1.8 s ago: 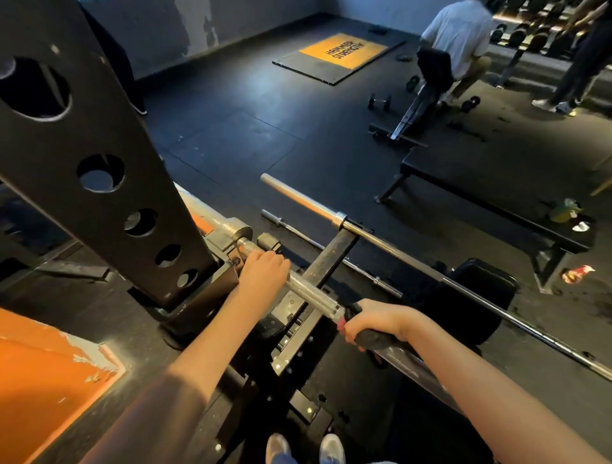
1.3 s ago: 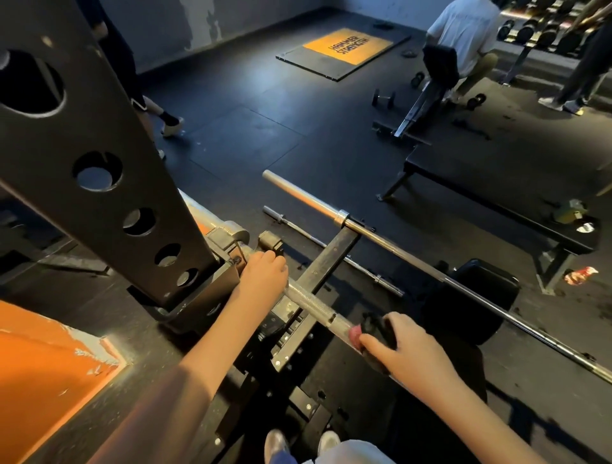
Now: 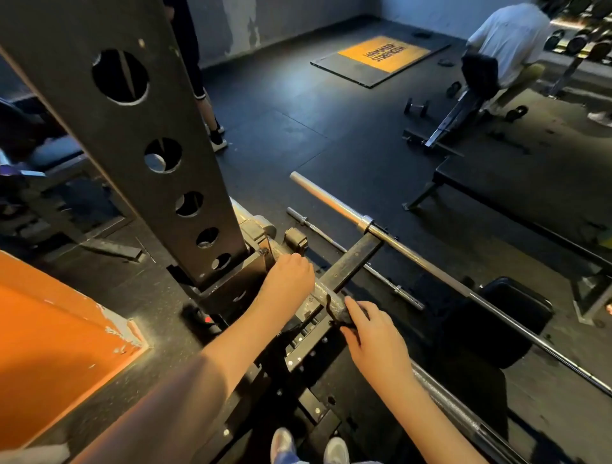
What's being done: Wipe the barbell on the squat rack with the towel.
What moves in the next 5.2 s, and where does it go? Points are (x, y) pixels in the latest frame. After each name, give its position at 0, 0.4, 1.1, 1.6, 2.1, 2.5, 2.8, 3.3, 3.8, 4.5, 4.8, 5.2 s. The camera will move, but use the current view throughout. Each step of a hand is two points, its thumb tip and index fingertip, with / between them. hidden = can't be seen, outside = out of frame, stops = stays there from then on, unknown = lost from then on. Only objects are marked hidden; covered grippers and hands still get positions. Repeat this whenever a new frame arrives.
dark grey and pink towel: (340, 310) (327, 298) (313, 283) (303, 278) (299, 275) (322, 298) (329, 296) (339, 302) (332, 296) (319, 280) (316, 274) (313, 268)
left hand: (294, 284)/(303, 268) (277, 268)/(280, 264) (274, 256)/(275, 250) (279, 254)/(280, 249) (278, 258)/(280, 253) (273, 257)/(274, 252) (273, 259)/(274, 251) (299, 277)/(298, 264) (297, 283)/(297, 247) (300, 281)/(295, 247) (318, 280)/(298, 243) (318, 280)/(296, 242)
right hand: (343, 323)/(347, 287) (326, 314)/(331, 281) (304, 275)/(311, 284) (298, 274)/(307, 266) (291, 282)/(302, 259) (318, 313)/(330, 291) (321, 306)/(328, 295) (320, 307)/(323, 305) (314, 293)/(317, 280) (316, 266)/(311, 278) (309, 262)/(306, 285) (308, 258)/(303, 272)

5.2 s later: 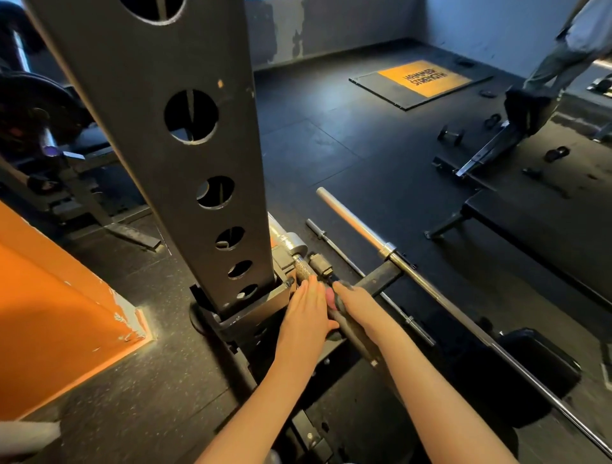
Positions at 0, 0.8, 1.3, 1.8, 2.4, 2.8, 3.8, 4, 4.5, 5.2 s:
dark grey and pink towel: (336, 300) (335, 302) (346, 336) (372, 355) (388, 372) (405, 397) (383, 368) (399, 399) (402, 396) (368, 360)
left hand: (339, 314)/(322, 270) (339, 311)/(321, 266) (328, 328)/(317, 283) (339, 314)/(324, 269) (336, 317)/(321, 273) (330, 320)/(315, 279) (316, 320)/(310, 310) (319, 326)/(307, 314) (317, 328)/(306, 308) (308, 316)/(318, 282)
right hand: (332, 289)/(324, 302) (331, 280)/(325, 296) (344, 322)/(340, 336) (365, 342)/(359, 341) (373, 370)/(390, 340) (386, 389)/(403, 359) (365, 361)/(376, 341) (385, 405)/(400, 360) (391, 400)/(399, 361) (360, 365)/(372, 348)

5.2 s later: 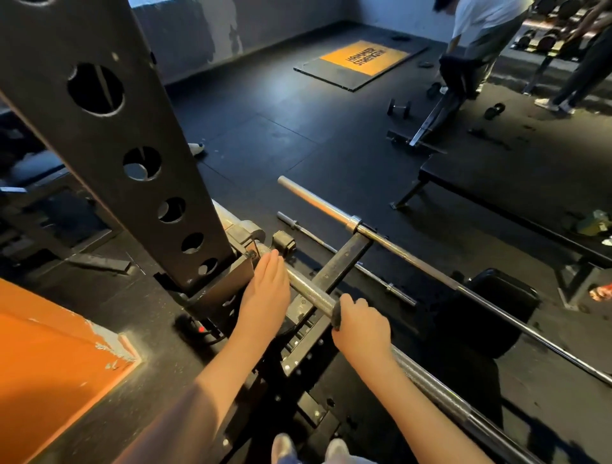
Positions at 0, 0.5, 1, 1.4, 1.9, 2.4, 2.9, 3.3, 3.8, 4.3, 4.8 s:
dark grey and pink towel: (338, 315) (350, 320) (340, 317) (338, 321) (305, 282) (319, 305) (320, 299) (337, 312) (346, 322) (346, 317) (323, 302)
left hand: (278, 289)/(282, 255) (289, 286)/(287, 254) (306, 288)/(282, 268) (300, 290)/(276, 261) (287, 280)/(285, 250) (280, 279)/(282, 254) (279, 282)/(277, 265) (280, 283)/(277, 258) (286, 288)/(282, 254) (296, 302)/(293, 271) (257, 274)/(264, 238)
right hand: (333, 320)/(341, 303) (339, 324)/(334, 316) (322, 303)/(326, 310) (322, 298)/(321, 297) (296, 271)/(293, 275) (315, 287)/(310, 293) (319, 313)/(316, 278) (342, 338)/(330, 288) (347, 341)/(345, 298) (347, 336)/(342, 293) (323, 317)/(318, 278)

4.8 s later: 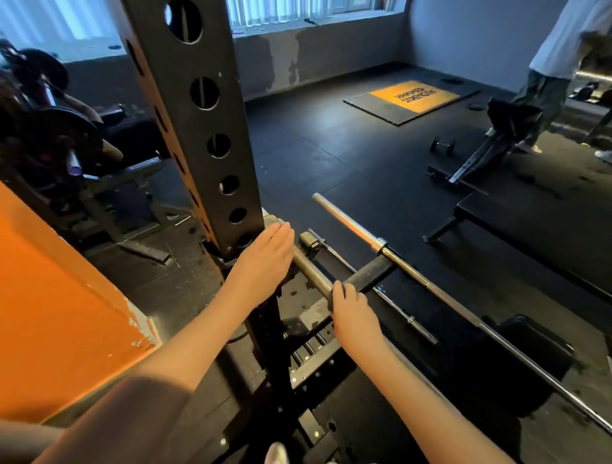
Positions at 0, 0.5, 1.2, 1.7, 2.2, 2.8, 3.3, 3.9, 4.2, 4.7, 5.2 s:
dark grey and pink towel: (336, 298) (307, 269) (321, 284) (335, 298) (321, 282) (333, 295) (335, 298) (238, 373) (184, 366) (187, 274) (229, 219)
left hand: (282, 259)/(293, 230) (280, 259)/(278, 241) (283, 257)/(278, 239) (280, 261)/(279, 248) (265, 272)/(276, 249) (269, 265)/(276, 249) (270, 267)/(276, 251) (178, 327)/(195, 308) (130, 330)/(146, 307) (163, 257)/(175, 238) (215, 201)/(226, 190)
right hand: (334, 313)/(334, 276) (308, 279)/(308, 259) (318, 295)/(326, 276) (333, 313)/(341, 282) (322, 306)/(323, 273) (328, 303)/(337, 277) (334, 319)/(336, 286) (229, 374)/(242, 357) (177, 365)/(187, 348) (180, 274)/(191, 257) (227, 222)/(231, 207)

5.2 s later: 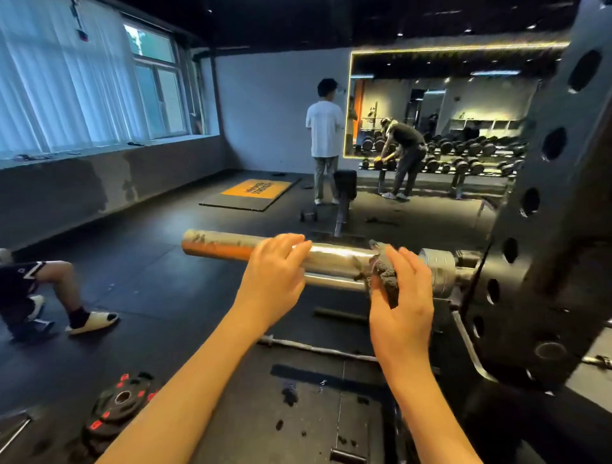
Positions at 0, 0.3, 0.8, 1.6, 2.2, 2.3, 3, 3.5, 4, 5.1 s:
dark grey and pink towel: (383, 272) (354, 259) (355, 252) (352, 258) (366, 249) (321, 252) (329, 262) (369, 261) (352, 260) (300, 250)
left hand: (296, 275)/(305, 251) (286, 247)/(280, 232) (296, 248)/(292, 235) (295, 269)/(274, 248) (290, 267)/(284, 232) (291, 267)/(281, 238) (282, 272)/(269, 248) stops
right hand: (374, 281)/(385, 248) (342, 256)/(354, 247) (341, 256)/(346, 248) (340, 257)/(346, 244) (371, 227)/(365, 226) (322, 227)/(318, 224) (327, 240)/(326, 237) (363, 255)/(370, 244) (349, 257)/(359, 238) (295, 259)/(295, 239)

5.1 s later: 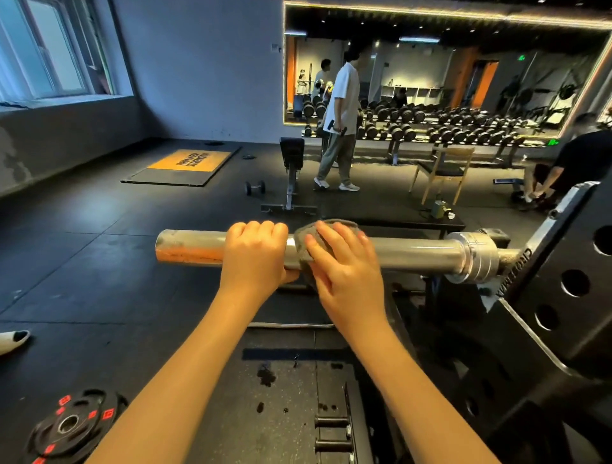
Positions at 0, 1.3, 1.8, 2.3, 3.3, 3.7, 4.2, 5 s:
dark grey and pink towel: (320, 249) (377, 248) (424, 252) (400, 248) (412, 256) (407, 257) (388, 253) (361, 252)
left hand: (289, 268)/(272, 244) (287, 260)/(276, 234) (272, 264)/(261, 244) (278, 263)/(271, 228) (287, 264)/(281, 235) (274, 253)/(270, 244) (294, 269)/(282, 238) (282, 259)/(272, 243)
right hand: (317, 261)/(310, 235) (368, 252)/(369, 235) (421, 245)/(420, 234) (394, 240)/(392, 233) (423, 236)/(421, 234) (419, 231)/(414, 232) (384, 245)/(383, 238) (359, 245)/(357, 238)

